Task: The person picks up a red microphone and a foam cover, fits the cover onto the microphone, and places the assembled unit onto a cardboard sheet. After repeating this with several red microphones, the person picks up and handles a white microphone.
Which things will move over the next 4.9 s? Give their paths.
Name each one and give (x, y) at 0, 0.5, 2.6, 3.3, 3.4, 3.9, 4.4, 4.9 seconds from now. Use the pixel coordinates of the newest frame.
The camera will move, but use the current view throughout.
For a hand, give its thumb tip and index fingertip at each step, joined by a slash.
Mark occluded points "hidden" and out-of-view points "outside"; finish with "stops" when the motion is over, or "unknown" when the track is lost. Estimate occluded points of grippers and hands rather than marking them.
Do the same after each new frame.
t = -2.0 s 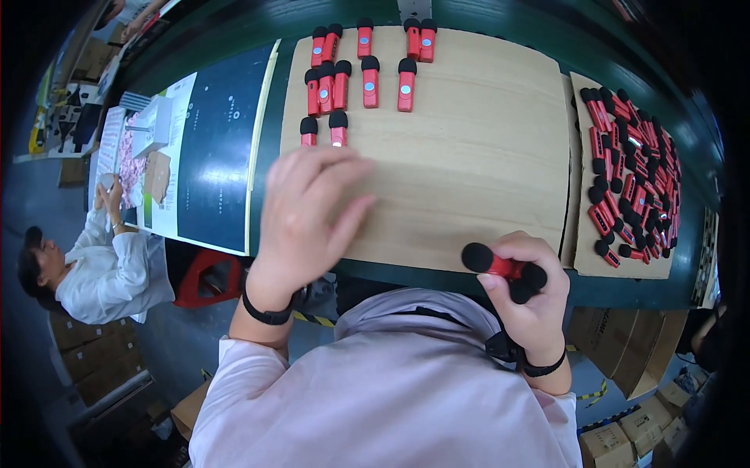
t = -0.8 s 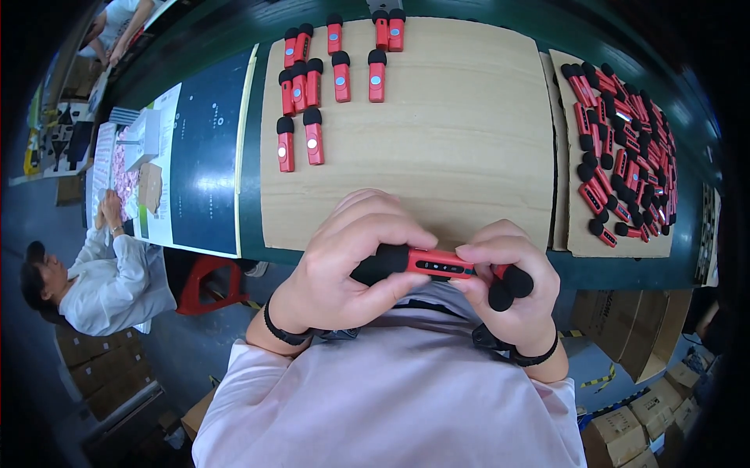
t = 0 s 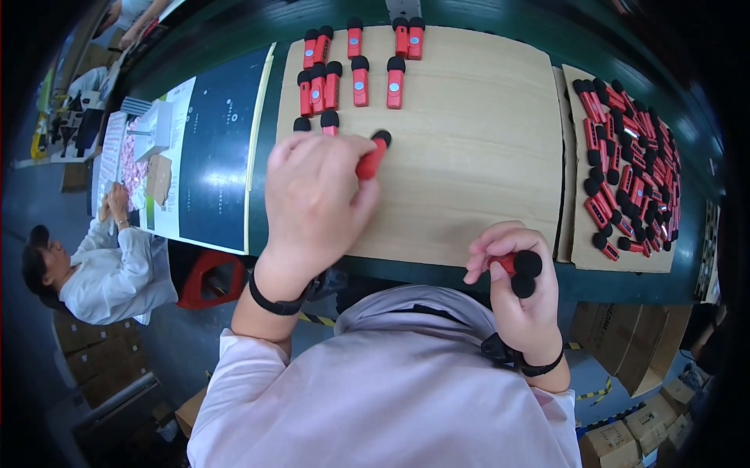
red microphone with black foam cover: (373, 156) (364, 138) stops
red microphone with black foam cover: (518, 278) (510, 278) (440, 267) (395, 150) (396, 142) (394, 135) stops
red microphone with black foam cover: (516, 263) (509, 264) (505, 292) (517, 286) (516, 284) (463, 279) (447, 266) (441, 265)
left hand: (363, 174)/(370, 156) (358, 171)/(361, 148) (423, 275)/(438, 248) (385, 175)/(388, 158) (389, 173)/(389, 155) (439, 286)/(455, 257) (415, 275)/(424, 245) (431, 282)/(436, 247)
right hand: (488, 266)/(491, 242) (483, 270)/(477, 239) (461, 280)/(465, 254) (478, 271)/(480, 257) (475, 273)/(478, 254) (415, 325)/(460, 193) (458, 285)/(468, 253) (458, 284)/(471, 253)

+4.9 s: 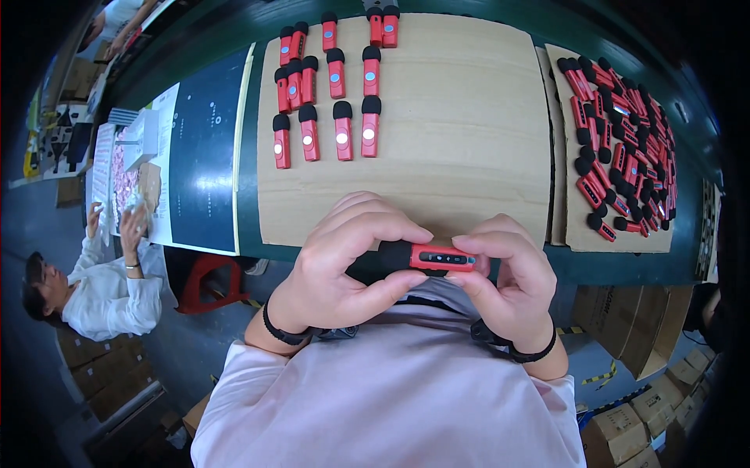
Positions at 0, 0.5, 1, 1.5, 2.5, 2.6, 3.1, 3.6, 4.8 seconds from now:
red microphone with black foam cover: (428, 256) (427, 259) (427, 259) (421, 258) (420, 252) (420, 251) (416, 252) (413, 243) (399, 238)
thin black button panel strip: (443, 259) (442, 263) (444, 262) (439, 261) hidden hidden hidden (433, 243) (419, 239)
left hand: (418, 275)/(420, 238) (421, 277)/(423, 238) (407, 280)/(402, 228) (412, 279)/(411, 237) (423, 256)/(415, 235) (417, 250)/(417, 232) (418, 257)/(413, 240) (409, 251)/(401, 224) (396, 250)/(389, 213)
right hand: (448, 275)/(458, 243) (444, 275)/(456, 245) (443, 279)/(458, 245) (436, 285)/(451, 247) (435, 261)/(442, 253) (435, 258)/(443, 249) (438, 260)/(446, 251) (462, 248)/(469, 238) (453, 247)/(445, 225)

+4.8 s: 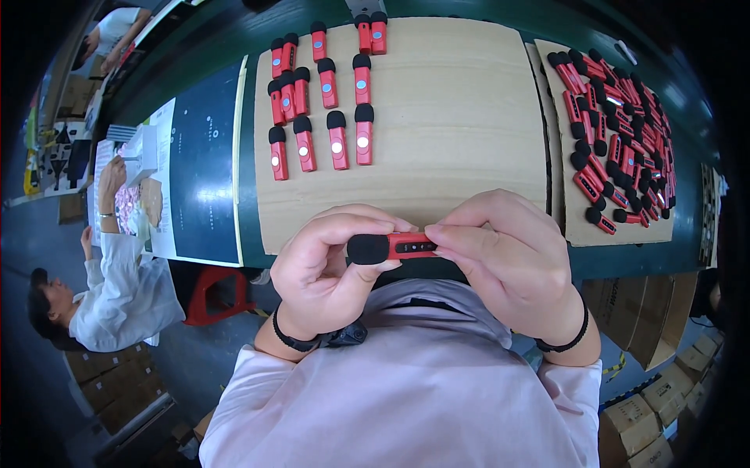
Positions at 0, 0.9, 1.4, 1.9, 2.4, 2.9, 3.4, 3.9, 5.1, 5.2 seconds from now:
red microphone with black foam cover: (395, 247) (400, 248) (404, 250) (411, 241) (417, 237) (424, 233) (415, 234) (404, 219) (592, 239) (596, 241)
thin black button panel strip: (415, 247) (419, 246) hidden hidden hidden (482, 249) (510, 222) (479, 214) hidden hidden
left hand: (393, 259)/(384, 223) (400, 250)/(393, 227) (403, 250)/(399, 228) (410, 250)/(406, 226) (418, 253)/(419, 222) (416, 246)/(418, 214) (412, 247)/(405, 208) (394, 231)/(395, 188) (581, 47)/(565, 42) (563, 10)/(547, 4)
right hand: (450, 252)/(440, 232) (434, 258)/(429, 249) (430, 258)/(433, 245) (439, 249)/(446, 238) (440, 258)/(452, 246) (487, 258)/(496, 240) (536, 213)/(527, 207) (502, 184)/(501, 191) (636, 274)/(624, 263) (639, 275)/(626, 264)

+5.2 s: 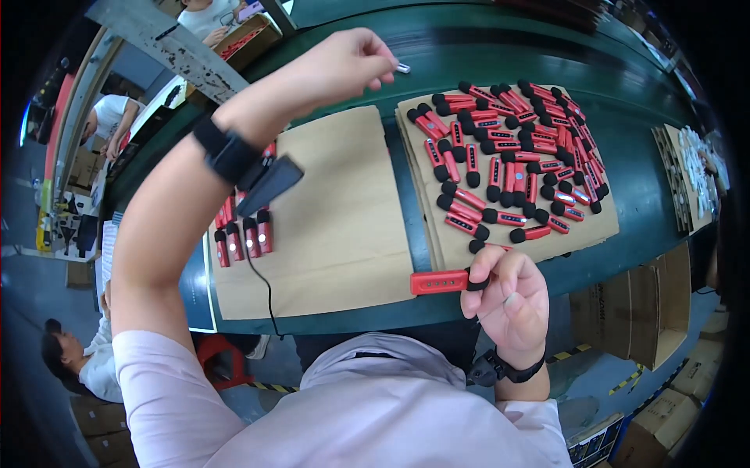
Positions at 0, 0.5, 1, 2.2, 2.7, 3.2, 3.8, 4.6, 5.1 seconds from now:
red microphone with black foam cover: (448, 281) (495, 294) (492, 304) (459, 340) (395, 342) (376, 321) (319, 324) (300, 321) (294, 292)
white microphone: (400, 67) (379, 72) (366, 84) (453, 179) (239, 264) (204, 308) (195, 302) stops
thin black button panel strip: hidden hidden hidden hidden hidden hidden hidden (329, 335) (301, 309)
left hand: (396, 65)/(389, 66) (373, 71)/(375, 61) (361, 84)/(361, 79) (440, 194)/(477, 153) (237, 279)/(222, 262) (208, 313)/(197, 310) (255, 354)/(235, 341) (297, 340)/(282, 313) (298, 317)/(277, 300)
right hand: (515, 300)/(506, 292) (544, 306)/(535, 301) (542, 315)/(531, 309) (516, 357)/(509, 348) (437, 360)/(440, 340) (400, 337)/(408, 320) (323, 333)/(341, 316) (327, 323)/(335, 313) (315, 300)/(320, 294)

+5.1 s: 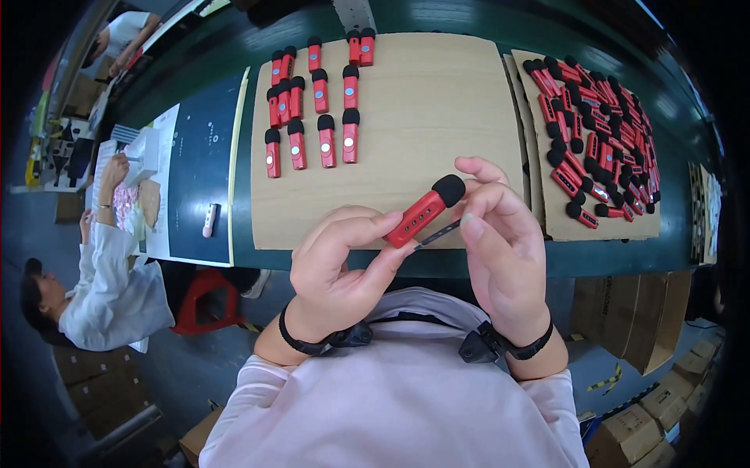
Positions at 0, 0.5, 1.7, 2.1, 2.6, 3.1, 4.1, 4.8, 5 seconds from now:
red microphone with black foam cover: (424, 211) (421, 210) (436, 222) (441, 219) (441, 223) (440, 217) (411, 264) (408, 271) (400, 264)
thin black button panel strip: (438, 234) (413, 234) (419, 243) (420, 240) (426, 239) hidden hidden hidden hidden
left hand: (407, 246)/(395, 218) (405, 244)/(389, 221) (416, 260)/(398, 228) (403, 247)/(396, 224) (400, 243)/(394, 225) (400, 243)/(394, 225) (403, 263)/(404, 222) (397, 271)/(393, 241) (394, 268)/(392, 237)
right hand: (466, 224)/(469, 217) (432, 227)/(443, 221) (439, 235)/(457, 231) (432, 240)/(458, 238) (422, 250)/(444, 197) (407, 249)/(420, 220) (420, 259)/(397, 262) (410, 253)/(393, 288) (408, 248)/(390, 280)

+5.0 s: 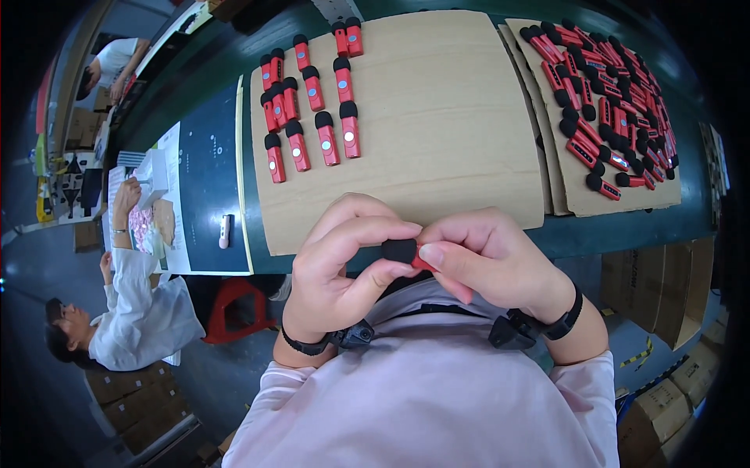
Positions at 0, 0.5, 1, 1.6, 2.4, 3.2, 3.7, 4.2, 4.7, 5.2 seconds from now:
red microphone with black foam cover: (418, 256) (408, 246) (413, 252) (414, 252) (424, 262) (371, 222) (342, 63) (367, 25) (342, 78) (342, 78)
left hand: (412, 262)/(406, 231) (401, 261)/(391, 227) (406, 268)/(396, 231) (404, 263)/(401, 234) (419, 265)/(412, 239) (404, 246)/(393, 219) (415, 237)/(410, 208) (411, 232)/(406, 205) (430, 241)/(422, 229) (452, 249)/(439, 236)
right hand: (424, 240)/(410, 273) (440, 237)/(418, 262) (430, 265)/(428, 227) (432, 258)/(433, 229) (421, 273)/(425, 254) (433, 212)/(417, 186) (417, 74)/(414, 62) (413, 53)/(410, 35) (545, 58)/(559, 47) (571, 58)/(571, 40)

